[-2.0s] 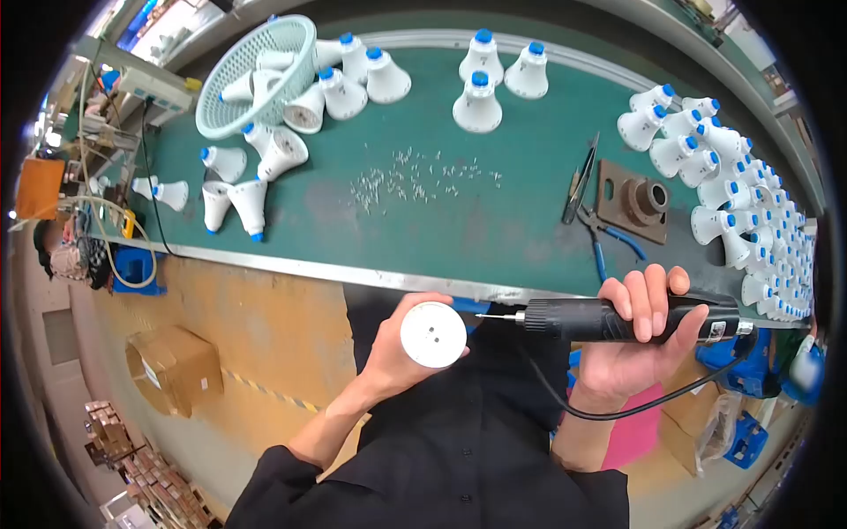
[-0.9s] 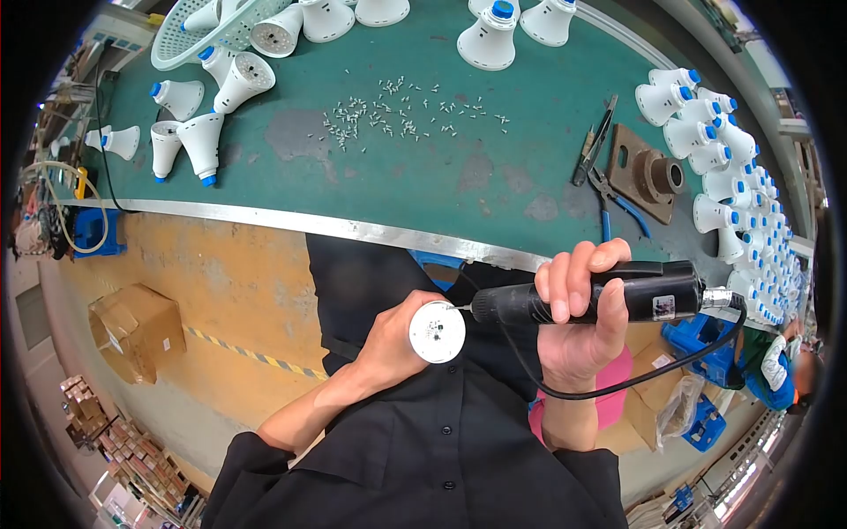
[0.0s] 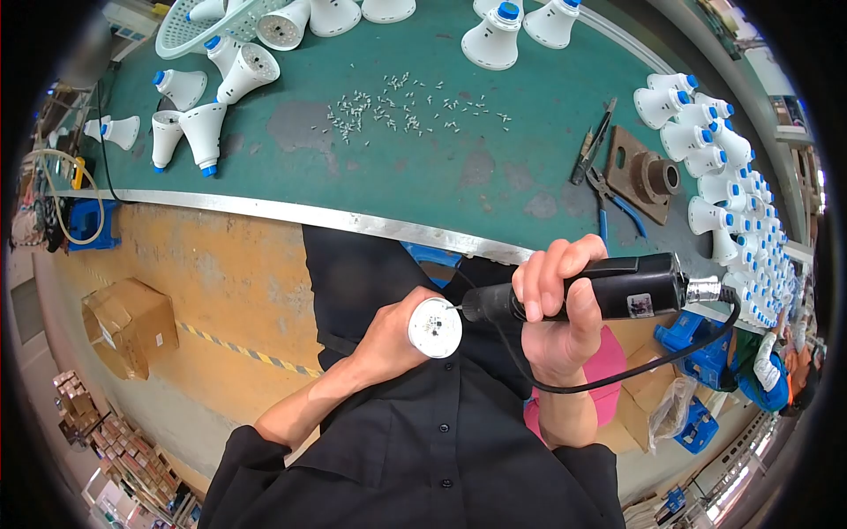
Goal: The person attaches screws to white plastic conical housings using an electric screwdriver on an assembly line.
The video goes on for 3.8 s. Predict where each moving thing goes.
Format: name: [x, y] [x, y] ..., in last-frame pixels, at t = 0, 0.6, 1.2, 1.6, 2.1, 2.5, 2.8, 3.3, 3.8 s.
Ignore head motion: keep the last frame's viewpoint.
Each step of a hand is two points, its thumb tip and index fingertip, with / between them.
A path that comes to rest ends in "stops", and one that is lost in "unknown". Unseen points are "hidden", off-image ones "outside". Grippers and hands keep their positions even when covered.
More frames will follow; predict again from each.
black electric screwdriver: [585, 291] [635, 221] [607, 131] [604, 132] [664, 191] [679, 230] [678, 240] [672, 245] [676, 264]
white conical housing: [434, 328] [404, 227] [415, 177] [428, 184] [428, 184] hidden hidden hidden [435, 213]
left hand: [446, 339]/[443, 303] [411, 239]/[410, 161] [442, 235]/[421, 137] [415, 157]/[408, 111] [474, 169]/[495, 119] [489, 194]/[490, 178] [490, 203]/[491, 190] [491, 217]/[507, 176] [432, 245]/[430, 161]
right hand: [585, 287]/[567, 266] [705, 214]/[682, 193] [667, 114]/[637, 106] [659, 111]/[629, 109] [739, 195]/[712, 171] [751, 241]/[729, 213] [750, 247]/[728, 220] [742, 248]/[722, 222] [744, 270]/[725, 244]

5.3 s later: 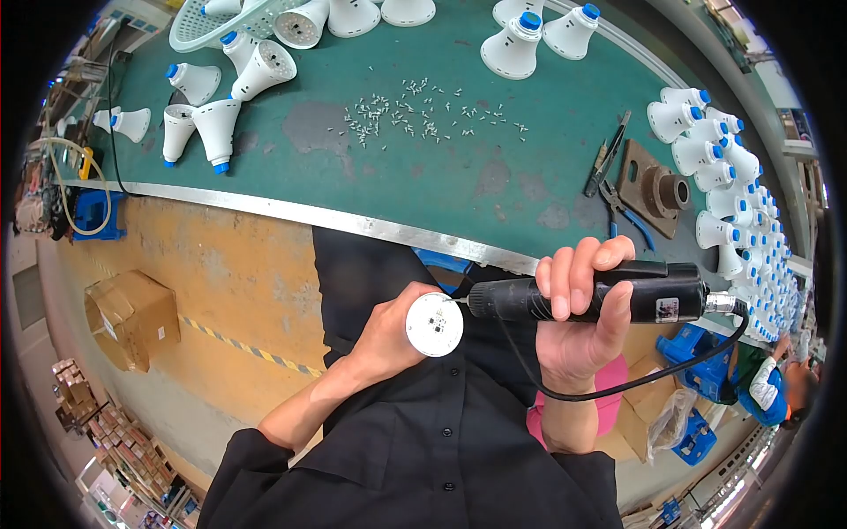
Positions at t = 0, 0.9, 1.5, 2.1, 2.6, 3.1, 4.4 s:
black electric screwdriver: [592, 296] [588, 295] [591, 299] [657, 277] [661, 278] [671, 279] [676, 291]
white conical housing: [434, 324] [435, 327] [436, 330] [440, 276] [562, 177] [613, 189] [768, 199]
left hand: [444, 331]/[439, 298] [443, 336]/[442, 302] [448, 339]/[446, 308] [490, 314]/[465, 272] [593, 251]/[587, 191] [626, 252]/[623, 215] [752, 225]/[760, 194]
right hand: [635, 292]/[603, 263] [608, 291]/[588, 269] [609, 304]/[591, 271] [699, 274]/[682, 257] [694, 277]/[675, 263] [692, 279]/[675, 263] [679, 286]/[673, 273]

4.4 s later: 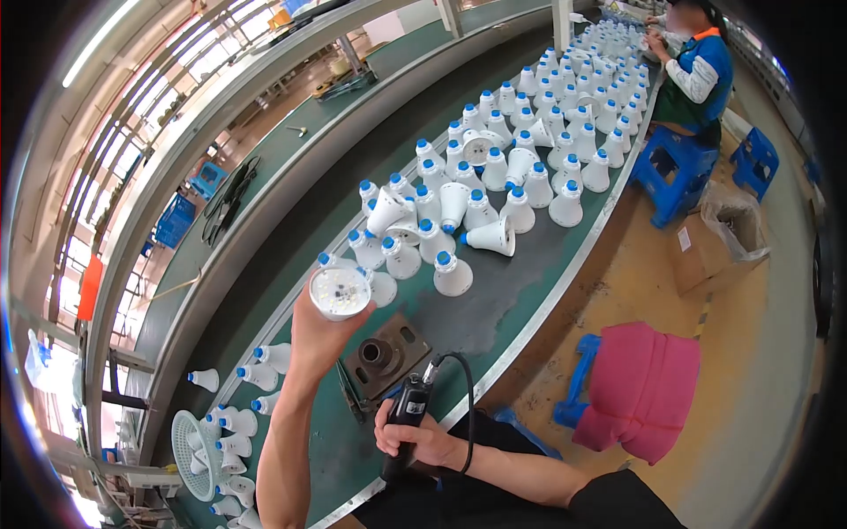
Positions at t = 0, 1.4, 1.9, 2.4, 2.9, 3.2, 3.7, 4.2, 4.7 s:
black electric screwdriver: [405, 423] [380, 437] [375, 443] [328, 411] [324, 411] [322, 425] [335, 442] [339, 452] [341, 452]
white conical housing: [204, 380] [217, 372] [205, 390] [362, 471] [359, 473] [361, 463] stops
left hand: [374, 307]/[350, 282] [209, 385]/[198, 362] [197, 420]/[181, 403] [335, 497]/[303, 488] [313, 500]/[285, 488] [309, 481]/[280, 466] [314, 486]/[305, 488] [321, 494]/[319, 495] [324, 498]/[273, 487]
right hand: [387, 433]/[384, 427] [382, 428]/[379, 425] [377, 426]/[376, 424] [322, 386]/[321, 387] [315, 383]/[315, 386] [314, 394]/[311, 399] [320, 413]/[321, 417] [316, 434]/[318, 428] [331, 430]/[328, 428]

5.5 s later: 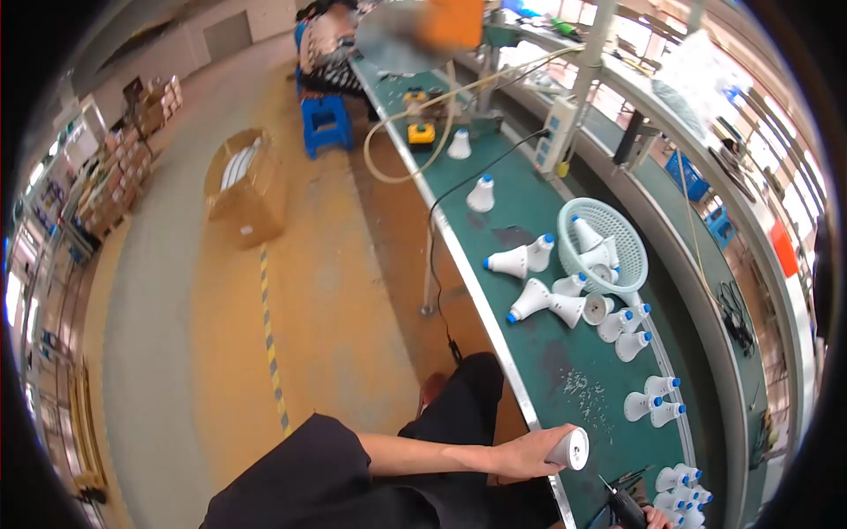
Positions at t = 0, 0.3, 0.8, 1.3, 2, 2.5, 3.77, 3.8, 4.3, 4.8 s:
black electric screwdriver: [629, 509] [604, 518] [607, 528] [620, 517] [619, 514] [615, 514] [616, 503] stops
white conical housing: [569, 450] [544, 464] [510, 467] [492, 475] [493, 485] [494, 488] [497, 493] stops
left hand: [561, 467]/[583, 432] [520, 482]/[543, 448] [501, 477]/[529, 445] [524, 495]/[535, 481] [522, 502]/[538, 483] [518, 506]/[537, 484] [517, 502]/[526, 496] [517, 502]/[526, 496] [504, 504]/[533, 481] [508, 502]/[531, 484]
right hand: outside outside outside outside/[641, 518] [642, 523]/[634, 512] [639, 523]/[633, 509] [629, 500]/[623, 494] stops

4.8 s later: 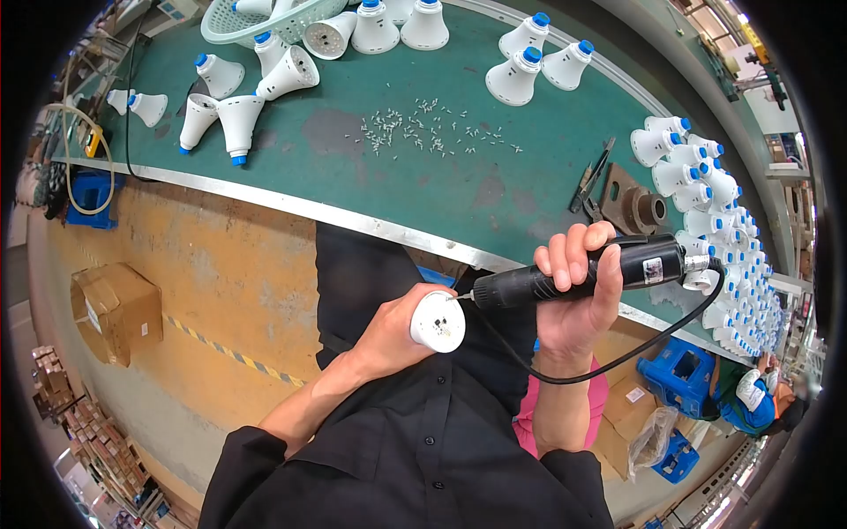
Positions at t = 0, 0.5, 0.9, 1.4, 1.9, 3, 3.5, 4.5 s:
black electric screwdriver: [582, 274] [589, 275] [640, 234] [640, 179] [636, 182] [629, 210] [605, 245] [612, 251]
white conical housing: [438, 321] [441, 321] [449, 247] [474, 203] [463, 177] stops
left hand: [449, 334]/[451, 295] [451, 334]/[454, 293] [444, 251]/[467, 187] [493, 240]/[485, 160] [511, 157]/[518, 134] [445, 135]/[455, 122] [449, 232]/[440, 222] [477, 246]/[461, 237]
right hand: [615, 251]/[596, 245] [622, 266]/[601, 249] [695, 228]/[677, 214] [686, 170]/[660, 169] [689, 176]/[668, 165] [687, 191]/[669, 193] [690, 237]/[668, 226] [673, 240]/[653, 228]

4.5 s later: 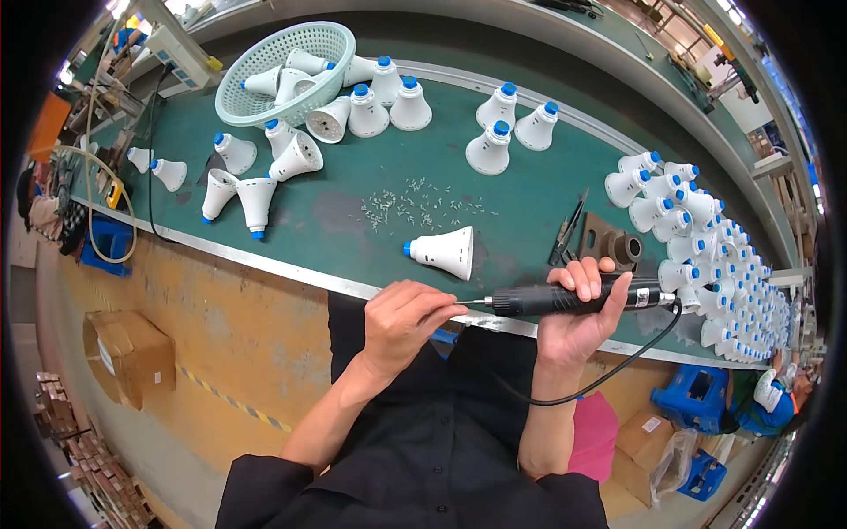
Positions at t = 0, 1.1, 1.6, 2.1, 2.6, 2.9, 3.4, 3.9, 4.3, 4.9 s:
black electric screwdriver: [577, 298] [581, 303] [596, 303] [619, 313] [571, 334] [551, 330] [543, 326] [539, 327] [530, 319] [525, 322]
white conical housing: [443, 251] [443, 251] [443, 251] [438, 275] [429, 370] [432, 374] stops
left hand: [461, 307]/[446, 300] [466, 317]/[463, 305] [462, 270]/[456, 220] [437, 299]/[424, 228] [451, 380]/[437, 347] [443, 379]/[442, 351] [441, 380]/[442, 352] [444, 381]/[442, 356] [443, 385]/[440, 358] [444, 389]/[443, 361]
right hand: [633, 278]/[613, 271] [628, 280]/[608, 275] [645, 285]/[626, 279] [673, 301]/[656, 294] [628, 321]/[603, 307] [593, 318]/[570, 306] [581, 311]/[559, 301] [555, 321]/[547, 302] [520, 314]/[524, 299] [524, 318]/[515, 306]

